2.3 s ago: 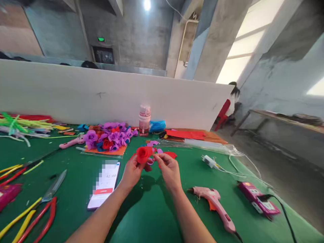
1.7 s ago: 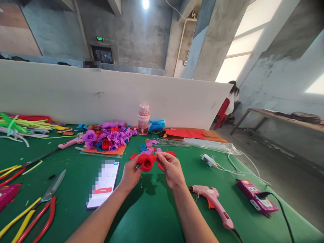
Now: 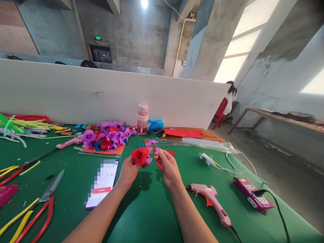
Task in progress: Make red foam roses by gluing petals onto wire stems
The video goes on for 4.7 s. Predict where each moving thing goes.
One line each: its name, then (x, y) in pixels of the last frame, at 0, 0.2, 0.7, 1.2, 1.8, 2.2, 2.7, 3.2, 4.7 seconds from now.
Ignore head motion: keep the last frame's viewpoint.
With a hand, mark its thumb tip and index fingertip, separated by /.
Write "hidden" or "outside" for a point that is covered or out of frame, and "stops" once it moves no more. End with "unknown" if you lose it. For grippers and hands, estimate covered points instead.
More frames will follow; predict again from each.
red foam rose on wire stem: (140, 156) (138, 155) (141, 158) (142, 158) (142, 158) (142, 158) (142, 158) (142, 158) (146, 152)
left hand: (146, 158)/(147, 157) (146, 157)/(145, 156) (146, 160)/(145, 158) (147, 160)/(145, 159) (146, 160)/(145, 159) (146, 161)/(145, 160) (145, 160)/(145, 159) (145, 161)/(145, 159) (150, 162)/(145, 166)
right hand: (160, 150)/(155, 155) (155, 153)/(151, 158) (148, 159)/(149, 163) (150, 157)/(149, 164) (149, 159)/(150, 162) (150, 160)/(153, 162) (149, 160)/(150, 161) (149, 159)/(152, 161) (161, 149)/(157, 155)

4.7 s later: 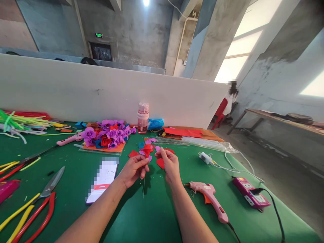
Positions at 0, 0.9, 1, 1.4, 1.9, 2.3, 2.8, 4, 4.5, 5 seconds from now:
red foam rose on wire stem: (147, 150) (148, 151) (148, 150) (146, 151) (144, 151) (139, 150) (144, 176) stops
pink glue gun with orange trigger: (208, 193) (208, 193) (208, 193) (208, 193) (208, 193) (208, 193) (208, 193) (196, 198) (172, 195) (170, 191)
left hand: (150, 159)/(145, 163) (152, 161)/(149, 165) (151, 160)/(148, 164) (149, 160)/(148, 159) (150, 160)/(148, 161) (148, 158)/(144, 154) (151, 191)/(149, 185) stops
right hand: (161, 147)/(158, 153) (149, 157)/(149, 160) (149, 157)/(148, 158) (144, 160)/(145, 155) (143, 161)/(145, 157) (158, 150)/(151, 152) (216, 194)/(220, 197) (207, 236)/(201, 229) (174, 225)/(176, 227) (174, 220)/(174, 222)

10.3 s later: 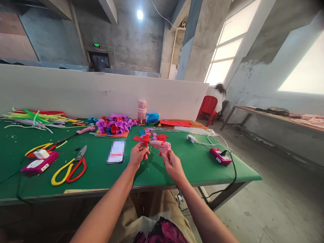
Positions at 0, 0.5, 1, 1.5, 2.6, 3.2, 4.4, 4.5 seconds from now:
red foam rose on wire stem: (145, 140) (145, 141) (147, 141) (149, 136) (143, 130) (147, 132) (148, 121) (151, 120)
pink glue gun with orange trigger: (163, 146) (163, 147) (188, 151) (184, 147) stops
left hand: (150, 147)/(148, 146) (150, 147)/(148, 146) (150, 146)/(149, 145) (149, 140)/(150, 137) (149, 135)/(149, 136) (150, 136)/(149, 134) (154, 129)/(151, 131) (153, 127)/(150, 129)
right hand: (162, 154)/(162, 157) (164, 154)/(163, 157) (188, 152)/(189, 154) (184, 147)/(188, 150) (150, 132)/(146, 134) (148, 134)/(146, 133) (178, 126)/(179, 121) (177, 126)/(176, 123)

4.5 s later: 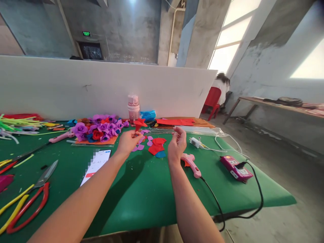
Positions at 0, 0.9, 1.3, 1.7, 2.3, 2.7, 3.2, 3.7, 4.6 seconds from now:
red foam rose on wire stem: (140, 124) (133, 127) (130, 129) (131, 132) (132, 133) (128, 132) (134, 135) (136, 136) (131, 134)
red foam petal: hidden (130, 146) (145, 139) (140, 150) (140, 149) (135, 154) (135, 154) (135, 154) hidden
red foam petal: (158, 142) (158, 142) (158, 142) (158, 142) (158, 142) (158, 142) (156, 142) (156, 143) (140, 146)
left hand: (143, 135)/(140, 137) (129, 144)/(129, 143) (144, 139)/(139, 141) (142, 144)/(139, 144) (138, 144)/(138, 146) (133, 140)/(133, 141) (136, 144)/(137, 145) (137, 146)/(139, 149) (141, 143)/(141, 146)
right hand: (176, 132)/(175, 127) (162, 136)/(157, 135) (149, 136)/(145, 139) (142, 146)/(141, 149) (143, 148)/(142, 149) (168, 135)/(163, 134) (158, 142)/(159, 141) (158, 139)/(159, 142) (144, 141)/(143, 149)

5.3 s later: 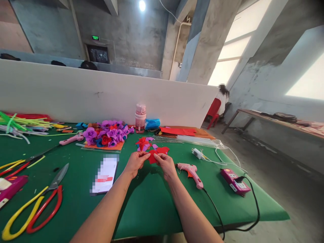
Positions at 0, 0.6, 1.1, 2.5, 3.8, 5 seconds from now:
red foam rose on wire stem: (142, 144) (143, 144) (142, 143) (145, 146) (145, 164) (190, 176)
red foam petal: (153, 157) (155, 157) (153, 155) (157, 158) (151, 208) (179, 210)
left hand: (152, 154)/(150, 156) (153, 156)/(150, 157) (152, 154)/(149, 156) (151, 157)/(147, 158) (150, 182)/(148, 180) unknown
right hand: (154, 154)/(155, 158) (156, 154)/(154, 160) (154, 156)/(155, 153) (165, 152)/(163, 156) (155, 203)/(155, 202) (179, 202)/(177, 200)

